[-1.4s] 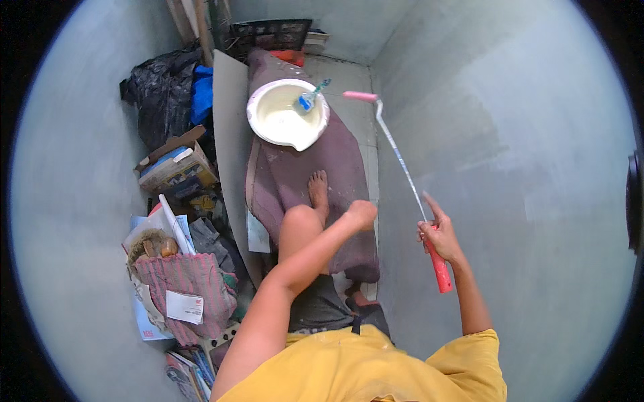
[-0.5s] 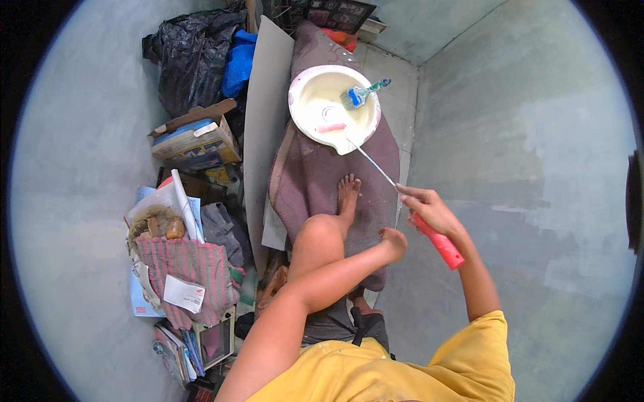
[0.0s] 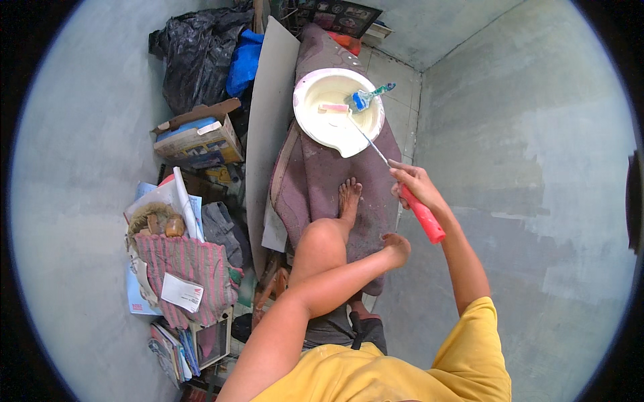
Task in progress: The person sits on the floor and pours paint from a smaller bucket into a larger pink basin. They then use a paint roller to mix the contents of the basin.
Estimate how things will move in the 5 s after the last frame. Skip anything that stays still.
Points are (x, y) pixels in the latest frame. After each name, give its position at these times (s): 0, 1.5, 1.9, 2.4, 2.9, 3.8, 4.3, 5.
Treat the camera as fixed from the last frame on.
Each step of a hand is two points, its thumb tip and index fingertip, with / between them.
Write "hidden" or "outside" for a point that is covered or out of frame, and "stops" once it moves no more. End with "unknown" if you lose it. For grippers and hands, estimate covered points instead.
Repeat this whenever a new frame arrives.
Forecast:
paint roller with red handle: (382, 158) (289, 168) (281, 168) (266, 165) (294, 153) (599, 249) (588, 318) (602, 319)
large pink basin: (338, 111) (346, 104) (357, 113) (334, 115) (393, 137) (584, 349) hidden hidden
blue-green paintbrush: (369, 96) (373, 92) (384, 105) (363, 101) (432, 134) (537, 389) hidden hidden
left hand: (396, 261)/(395, 251) (316, 139)/(312, 132) (311, 133)/(315, 132) (294, 135)/(297, 134) (312, 143)/(313, 147) (604, 259)/(581, 263) (575, 344)/(554, 350) (586, 351)/(571, 353)
right hand: (394, 171)/(391, 163) (337, 217)/(341, 195) (370, 321)/(375, 319) (368, 358)/(372, 356) (374, 371)/(376, 369) (284, 351)/(278, 353) (179, 304)/(171, 293) outside

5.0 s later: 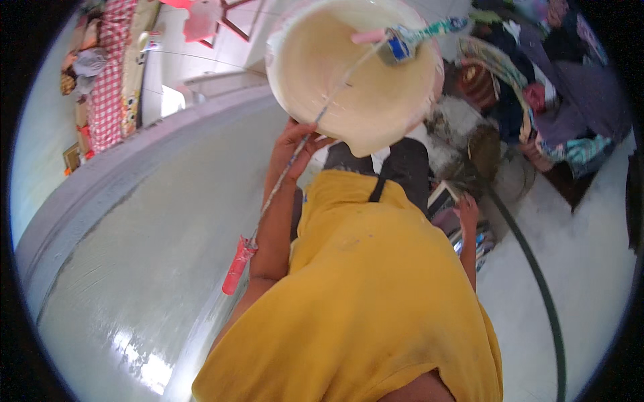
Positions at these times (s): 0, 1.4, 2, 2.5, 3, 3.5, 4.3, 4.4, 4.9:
paint roller with red handle: (294, 159) (138, 57) (150, 68) (158, 71) (162, 78) (169, 64) (194, 48) (197, 47) (203, 43)
large pink basin: (354, 70) (124, 31) (126, 48) (134, 53) (148, 63) (167, 46) (197, 31) (199, 29) (201, 26)
blue-green paintbrush: (418, 37) (111, 14) (115, 44) (123, 46) (141, 47) (172, 28) (197, 14) (197, 14) (202, 12)
left hand: (312, 125)/(313, 103) (126, 53)/(130, 53) (140, 68)/(145, 63) (151, 74)/(151, 70) (155, 74)/(159, 77) (167, 60)/(170, 60) (193, 47)/(196, 46) (196, 44)/(198, 43) (198, 41)/(203, 40)
right hand: (461, 199)/(463, 193) outside outside outside outside outside (200, 11)/(198, 7) (200, 11)/(199, 8) (204, 11)/(205, 10)

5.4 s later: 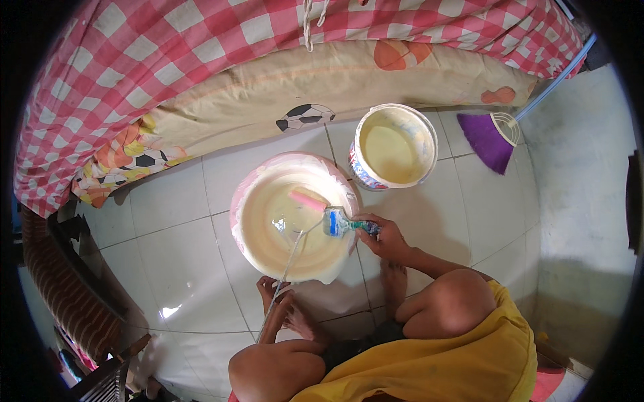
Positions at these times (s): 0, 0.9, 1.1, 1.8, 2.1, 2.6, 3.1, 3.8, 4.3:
blue-green paintbrush: (348, 224) (400, 146) (400, 160) (396, 146) (391, 164) (397, 150) (382, 147) (409, 150) (391, 129)
left hand: (290, 289)/(272, 276) (265, 281)/(252, 274) (265, 279)/(253, 272) (263, 279)/(255, 269) stops
right hand: (363, 233)/(359, 221) (406, 150)/(402, 144) (405, 162)/(402, 157) (400, 150)/(397, 144) (398, 165)/(393, 161) (404, 154)/(398, 147) (388, 152)/(383, 144) (423, 143)/(419, 139) (398, 132)/(393, 125)

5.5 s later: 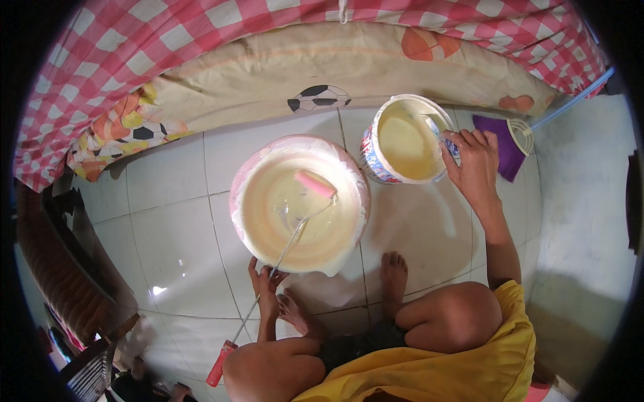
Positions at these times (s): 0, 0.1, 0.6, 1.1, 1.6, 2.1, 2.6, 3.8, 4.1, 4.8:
paint roller with red handle: (273, 272) (273, 272) (281, 277) (286, 276) (276, 278) (273, 274) (272, 270) (277, 285) (291, 281) (291, 288)
large pink basin: (300, 205) (300, 205) (300, 205) (300, 205) (300, 205) (300, 205) (300, 205) (300, 205) (328, 213) (328, 219)
blue-green paintbrush: (443, 138) (438, 140) (445, 153) (437, 168) (297, 193) (287, 185) stops
small white paint bucket: (409, 140) (409, 140) (409, 140) (409, 140) (409, 140) (409, 140) (405, 140) (418, 137) (436, 161) (425, 167)
left hand: (262, 267)/(257, 255) (264, 267)/(257, 255) (279, 264)/(266, 252) (281, 265)/(266, 253) (276, 262)/(262, 251) (270, 265)/(259, 254) (268, 260)/(257, 249) (287, 249)/(279, 241) (297, 259)/(292, 246) (300, 262)/(293, 249)
right hand: (447, 147)/(448, 136) (445, 154)/(445, 142) (484, 160)/(479, 155) (476, 180)/(464, 174) (292, 195)/(286, 185) (421, 116)/(435, 105) (451, 125)/(435, 128) (450, 133)/(456, 122) (470, 156)/(468, 144) (457, 163)/(459, 152)

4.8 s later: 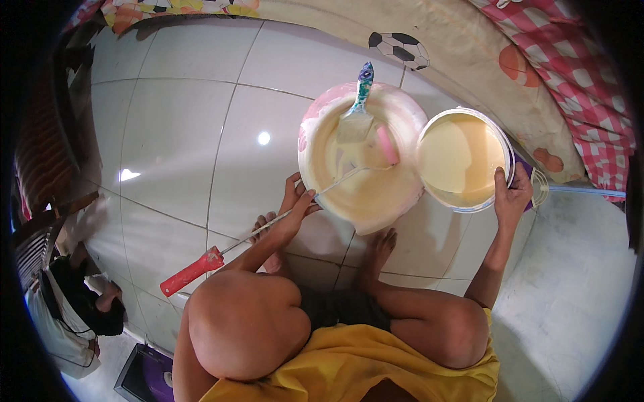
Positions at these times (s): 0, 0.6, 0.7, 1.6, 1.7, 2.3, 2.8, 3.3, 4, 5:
right hand: (498, 170)/(503, 163) (497, 168)/(500, 159) (496, 166)/(500, 158) (491, 162)/(497, 152) (490, 162)/(496, 153) (487, 160)/(493, 153) (484, 159)/(490, 154) (481, 158)/(488, 155) (484, 162)/(491, 152) (491, 165)/(497, 151)

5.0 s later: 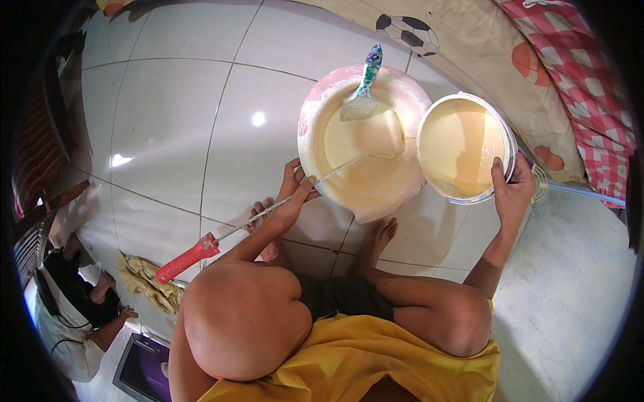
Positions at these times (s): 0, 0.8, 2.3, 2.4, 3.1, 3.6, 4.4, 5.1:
small white paint bucket: (467, 148) (465, 147) (468, 149) (468, 148) (471, 148) (479, 147) (481, 146) (478, 151)
left hand: (312, 175)/(306, 160) (312, 175)/(311, 162) (313, 175)/(311, 162) (313, 175)/(311, 162) (310, 176)/(308, 165) (314, 173)/(312, 163) (289, 214)/(276, 191) (188, 209)/(173, 197)
right hand: (497, 161)/(504, 147) (493, 159)/(501, 147) (501, 162)/(505, 152) (501, 163)/(504, 152) (504, 161)/(507, 147) (513, 161)/(516, 147) (516, 158)/(524, 150) (513, 164)/(516, 152)

